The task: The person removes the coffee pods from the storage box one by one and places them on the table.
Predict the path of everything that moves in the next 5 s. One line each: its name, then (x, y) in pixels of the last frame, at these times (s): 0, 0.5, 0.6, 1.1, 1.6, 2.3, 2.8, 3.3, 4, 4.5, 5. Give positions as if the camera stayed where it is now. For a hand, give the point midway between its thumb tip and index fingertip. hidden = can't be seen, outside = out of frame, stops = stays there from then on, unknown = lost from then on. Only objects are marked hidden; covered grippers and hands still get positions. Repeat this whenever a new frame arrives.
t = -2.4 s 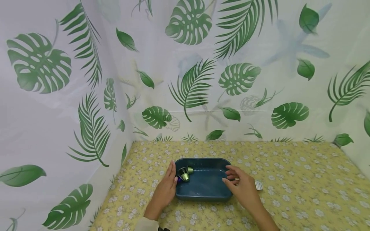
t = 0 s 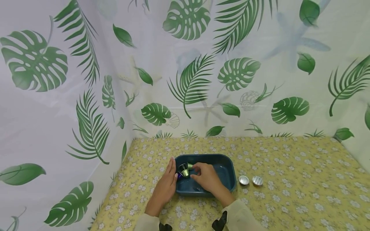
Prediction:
green coffee pod: (185, 173) (185, 173) (185, 173) (185, 172) (185, 172) (185, 174) (186, 174) (186, 175) (190, 173) (195, 172) (200, 171)
right hand: (196, 167) (193, 166) (193, 166) (191, 167) (191, 167) (191, 170) (191, 170) (191, 170) (194, 168) (198, 168) (204, 167)

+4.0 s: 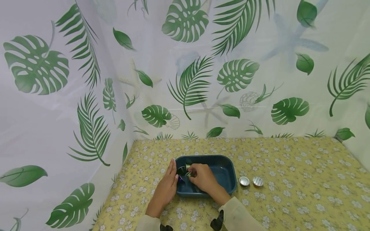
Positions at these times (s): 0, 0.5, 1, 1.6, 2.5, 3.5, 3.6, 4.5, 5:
green coffee pod: (190, 174) (195, 173) (200, 172) (208, 174) (222, 178) (237, 183) (239, 183) (248, 190) (247, 191)
right hand: (194, 170) (199, 169) (204, 168) (212, 170) (223, 174) (238, 176) (240, 177) (250, 183) (249, 184)

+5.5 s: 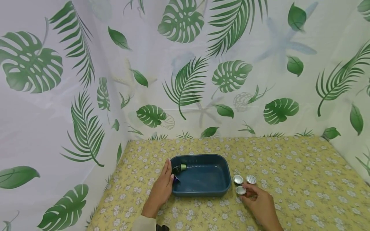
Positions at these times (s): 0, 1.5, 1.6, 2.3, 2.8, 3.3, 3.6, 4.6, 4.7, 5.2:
right hand: (242, 184) (239, 183) (238, 182) (238, 186) (239, 188) (239, 190) (239, 189) (241, 178) (239, 177) (225, 173)

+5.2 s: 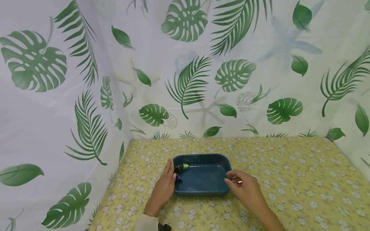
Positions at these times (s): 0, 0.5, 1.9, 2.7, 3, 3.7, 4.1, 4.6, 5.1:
right hand: (227, 173) (217, 170) (200, 165) (194, 163) (193, 162) (190, 161) (189, 160) (188, 162) (188, 165)

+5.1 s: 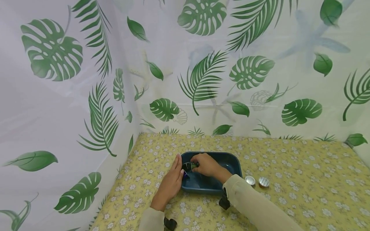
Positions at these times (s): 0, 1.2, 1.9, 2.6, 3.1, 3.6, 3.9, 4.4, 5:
green coffee pod: (194, 166) (195, 168) (199, 165) (205, 162) (208, 163) (213, 165) (216, 167) (222, 170) (230, 177)
right hand: (196, 162) (197, 164) (201, 161) (208, 159) (210, 159) (215, 161) (217, 163) (224, 166) (231, 171)

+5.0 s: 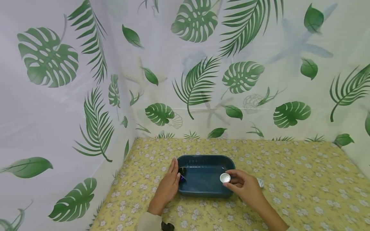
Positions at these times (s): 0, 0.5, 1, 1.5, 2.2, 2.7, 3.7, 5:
green coffee pod: (225, 178) (229, 180) (240, 182) (249, 185) (258, 193) (260, 195) stops
right hand: (226, 173) (231, 174) (240, 175) (248, 177) (256, 184) (258, 187) stops

